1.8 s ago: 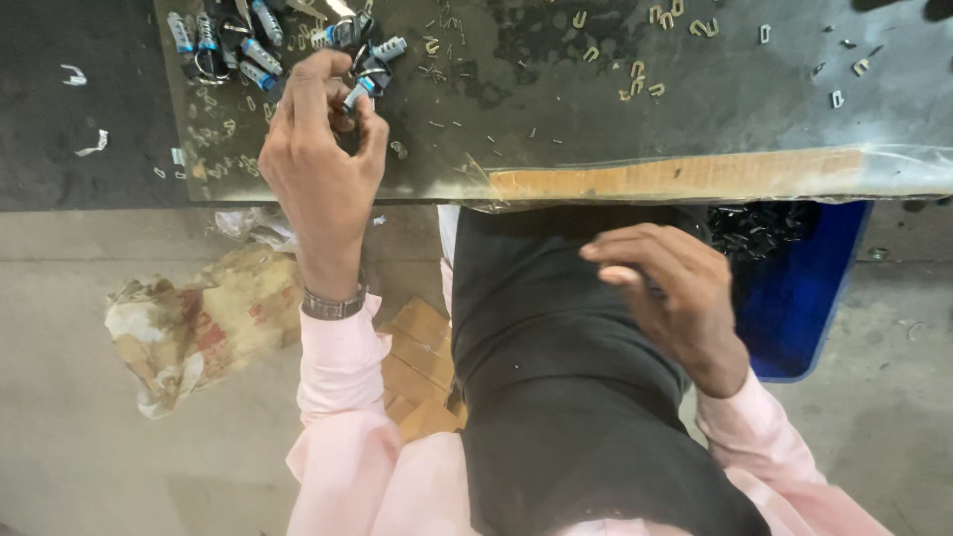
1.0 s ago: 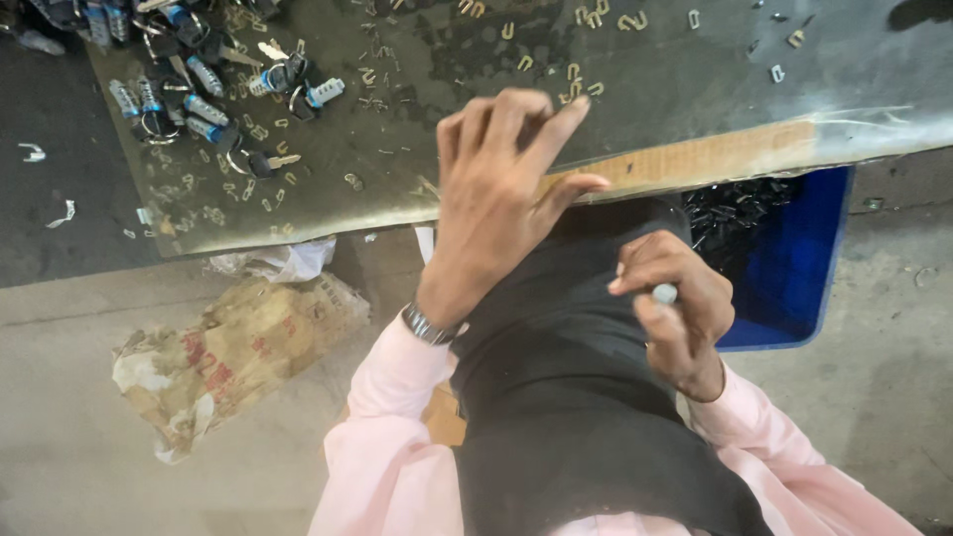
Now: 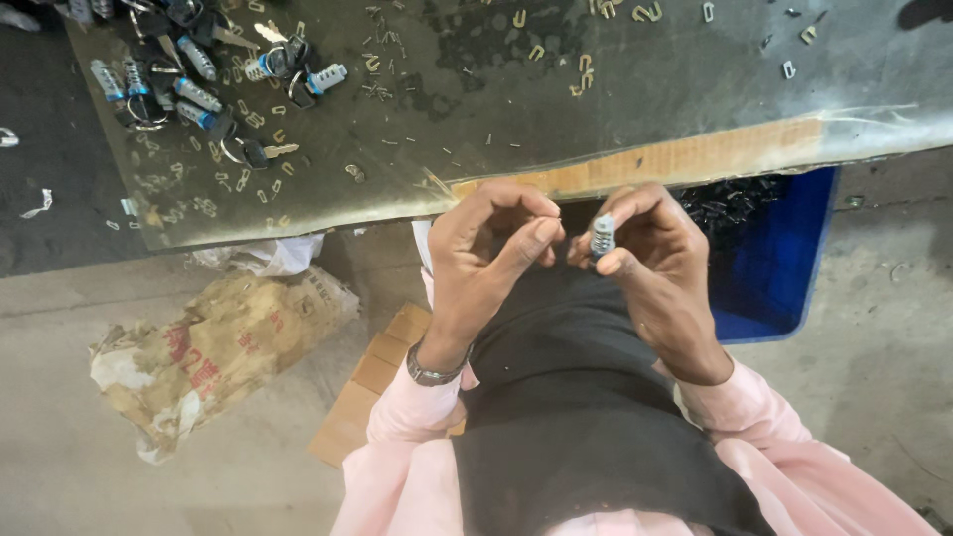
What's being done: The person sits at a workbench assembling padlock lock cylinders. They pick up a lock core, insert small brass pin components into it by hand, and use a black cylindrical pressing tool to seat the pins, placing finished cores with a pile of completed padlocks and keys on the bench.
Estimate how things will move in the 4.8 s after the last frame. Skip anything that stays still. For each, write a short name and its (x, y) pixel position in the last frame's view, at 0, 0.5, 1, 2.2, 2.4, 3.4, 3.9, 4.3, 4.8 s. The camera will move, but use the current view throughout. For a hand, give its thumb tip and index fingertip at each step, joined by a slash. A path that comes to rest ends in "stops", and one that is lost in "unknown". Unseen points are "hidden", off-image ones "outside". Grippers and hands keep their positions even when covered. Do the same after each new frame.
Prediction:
silver and blue lock core with keys: (603, 235) (591, 234) (589, 251) (606, 147) (618, 136) (700, 171) (755, 194) (660, 222) (597, 226)
left hand: (551, 225)/(550, 210) (565, 239)/(560, 224) (577, 255)/(570, 224) (550, 173)/(492, 64) (509, 243)/(431, 158) (571, 224)/(613, 148) (579, 220)/(605, 164) (532, 210)/(512, 162) (568, 249)/(554, 236)
right hand: (597, 255)/(610, 222) (593, 258)/(603, 233) (586, 274)/(608, 252) (604, 152)/(633, 150) (610, 148)/(653, 140) (673, 197)/(701, 198) (722, 206)/(797, 193) (664, 228)/(652, 189) (606, 239)/(606, 209)

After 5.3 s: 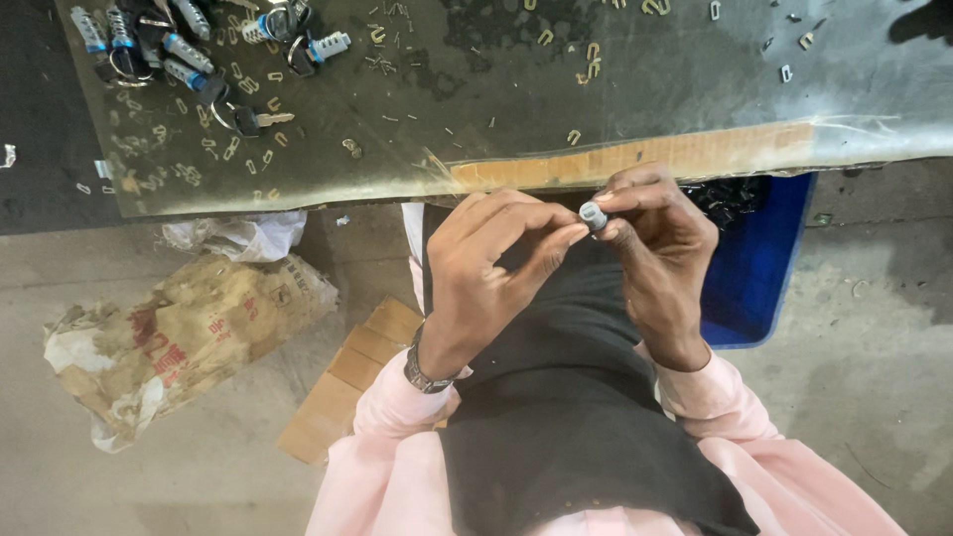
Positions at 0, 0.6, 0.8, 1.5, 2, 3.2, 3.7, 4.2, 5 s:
silver and blue lock core with keys: (593, 217) (588, 217) (584, 219) (623, 219) (611, 213) (606, 233) (545, 221) (555, 203) (608, 233)
left hand: (579, 230)/(562, 220) (573, 229)/(558, 217) (574, 231)/(554, 218) (562, 199)/(559, 178) (565, 217)/(567, 196) (593, 236)/(594, 198) (550, 225)/(555, 206) (534, 216)/(568, 182) (591, 238)/(588, 230)
right hand: (595, 224)/(604, 206) (607, 216)/(607, 199) (604, 220)/(603, 204) (631, 238)/(625, 213) (619, 239)/(603, 210) (598, 260)/(607, 240) (878, 81)/(921, 48) unknown

